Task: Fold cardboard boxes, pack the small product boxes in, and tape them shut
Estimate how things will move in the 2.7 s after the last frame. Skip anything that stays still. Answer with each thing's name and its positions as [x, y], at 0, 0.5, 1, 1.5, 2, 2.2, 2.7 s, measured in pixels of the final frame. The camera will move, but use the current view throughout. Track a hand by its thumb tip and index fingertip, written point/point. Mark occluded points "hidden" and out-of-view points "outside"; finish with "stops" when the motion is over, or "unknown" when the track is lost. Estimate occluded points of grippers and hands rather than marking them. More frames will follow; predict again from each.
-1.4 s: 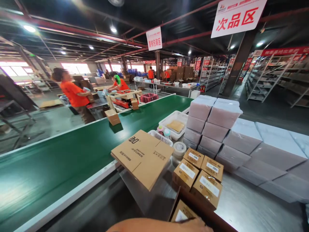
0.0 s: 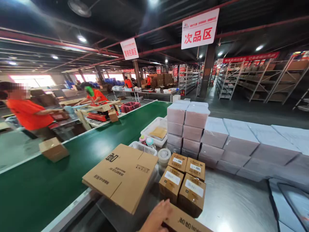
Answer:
brown cardboard shipping box: [184, 223] [190, 227] outside outside outside outside outside
left hand: outside/[173, 218] outside/[177, 201] [168, 230]/[163, 205] outside/[162, 220] outside/[164, 220] outside/[170, 226] outside/[170, 226]

